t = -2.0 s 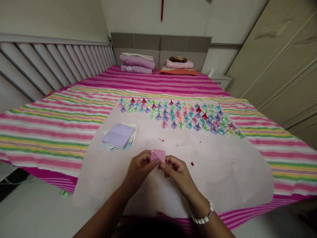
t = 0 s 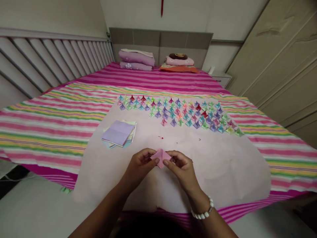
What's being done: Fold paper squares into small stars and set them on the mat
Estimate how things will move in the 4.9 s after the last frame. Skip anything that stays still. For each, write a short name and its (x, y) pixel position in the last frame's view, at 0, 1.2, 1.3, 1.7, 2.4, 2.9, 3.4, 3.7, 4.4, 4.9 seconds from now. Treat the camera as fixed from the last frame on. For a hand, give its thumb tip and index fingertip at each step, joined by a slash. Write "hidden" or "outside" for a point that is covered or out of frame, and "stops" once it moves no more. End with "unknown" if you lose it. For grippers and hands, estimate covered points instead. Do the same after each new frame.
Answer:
left hand: (161, 159)/(160, 157) (161, 160)/(160, 155) (160, 158)/(158, 154) (161, 162)/(162, 156) (162, 162)/(163, 159) (162, 161)/(157, 164) (162, 160)/(164, 157) (158, 155)/(162, 154) (159, 159)/(155, 159) (162, 158)/(162, 156)
right hand: (164, 160)/(164, 154) (164, 159)/(167, 148) (165, 158)/(168, 147) (164, 160)/(168, 146) (163, 161)/(166, 152) (162, 161)/(166, 163) (168, 155)/(169, 158) (168, 155)/(167, 158) (164, 157)/(163, 158) (162, 158)/(163, 159)

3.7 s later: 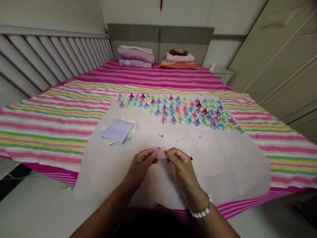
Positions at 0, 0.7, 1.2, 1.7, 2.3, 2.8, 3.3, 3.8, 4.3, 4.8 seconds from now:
pink origami paper star: (160, 154) (162, 160) (163, 156) (162, 155) (160, 152) (161, 153) (158, 158) (162, 154) (162, 152) (162, 155)
left hand: (158, 153)/(162, 153) (159, 157)/(155, 157) (162, 157)/(162, 154) (161, 156)/(161, 153) (161, 157)/(163, 156) (161, 154)/(159, 143) (159, 150)/(155, 160) (163, 152)/(160, 160) (161, 156)/(158, 152) (163, 157)/(162, 156)
right hand: (167, 153)/(167, 156) (164, 155)/(162, 156) (162, 156)/(162, 157) (164, 156)/(162, 156) (165, 152)/(162, 154) (159, 159)/(163, 164) (156, 160)/(157, 167) (159, 158)/(161, 163) (164, 154)/(165, 159) (162, 157)/(164, 155)

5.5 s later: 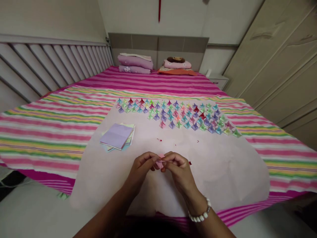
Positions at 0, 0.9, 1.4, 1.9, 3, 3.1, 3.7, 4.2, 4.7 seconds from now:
pink origami paper star: (160, 162) (160, 155) (160, 162) (160, 166) (167, 182) (168, 182) (168, 187) (168, 179) (166, 182)
left hand: (158, 158)/(160, 161) (160, 156)/(160, 160) (158, 160)/(158, 168) (159, 169)/(158, 166) (166, 179)/(164, 180) (167, 182)/(167, 179) (167, 183)/(166, 184) (168, 183)/(164, 172) (167, 176)/(164, 183)
right hand: (163, 162)/(164, 161) (162, 157)/(165, 148) (163, 162)/(167, 146) (167, 176)/(169, 154) (170, 183)/(170, 176) (171, 182)/(171, 177) (171, 185)/(172, 184) (169, 183)/(169, 180) (168, 177)/(169, 180)

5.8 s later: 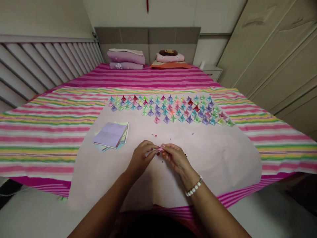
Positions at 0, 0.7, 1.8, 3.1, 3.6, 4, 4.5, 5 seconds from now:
pink origami paper star: (159, 149) (157, 139) (158, 139) (158, 139) (155, 137) (116, 113) (106, 109) (107, 108)
left hand: (157, 150)/(160, 149) (156, 139)/(159, 141) (153, 141)/(158, 141) (153, 142)/(157, 141) (150, 141)/(153, 141) (114, 117)/(115, 117) (104, 112)/(105, 112) (105, 111)/(105, 112)
right hand: (161, 145)/(163, 147) (159, 138)/(157, 139) (164, 140)/(160, 140) (161, 141)/(158, 140) (160, 138)/(160, 135) stops

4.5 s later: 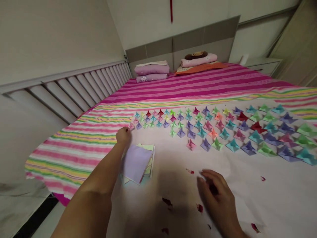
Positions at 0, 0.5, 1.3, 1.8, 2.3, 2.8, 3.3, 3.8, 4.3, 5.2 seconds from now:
lavender paper square: (137, 163) (137, 163) (137, 163) (137, 159) (136, 160) (126, 156) (128, 167) outside hidden hidden
left hand: (129, 130)/(130, 130) (130, 129)/(131, 129) (138, 143)/(134, 139) (148, 169)/(139, 154) (144, 166)/(136, 156) (121, 161)/(124, 161) (119, 170)/(120, 156) (174, 232)/(184, 216) outside outside
right hand: (201, 179)/(201, 174) (201, 178)/(201, 173) (201, 178)/(200, 174) (201, 179)/(201, 175) (201, 178)/(201, 174) (201, 179)/(200, 175) (201, 179)/(200, 175) (231, 220)/(201, 200) outside/(230, 231) unknown

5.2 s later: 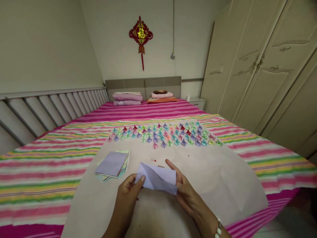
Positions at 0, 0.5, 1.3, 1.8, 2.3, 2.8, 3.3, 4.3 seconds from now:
lavender paper square: (157, 178) (157, 175) (152, 174) (146, 169) (150, 171) (151, 172) (151, 173) (161, 183)
left hand: (146, 176)/(145, 182) (146, 173)/(145, 171) (154, 171)/(152, 161) (148, 169)/(145, 157) (153, 171)/(152, 159) (156, 175)/(158, 165) (160, 180)/(162, 173) (163, 185)/(164, 187)
right hand: (179, 181)/(167, 161) (165, 178)/(165, 167) (164, 174)/(165, 173) (168, 181)/(165, 167) (167, 183)/(159, 179) (164, 182)/(162, 180) (162, 181)/(164, 179) (163, 185)/(164, 180)

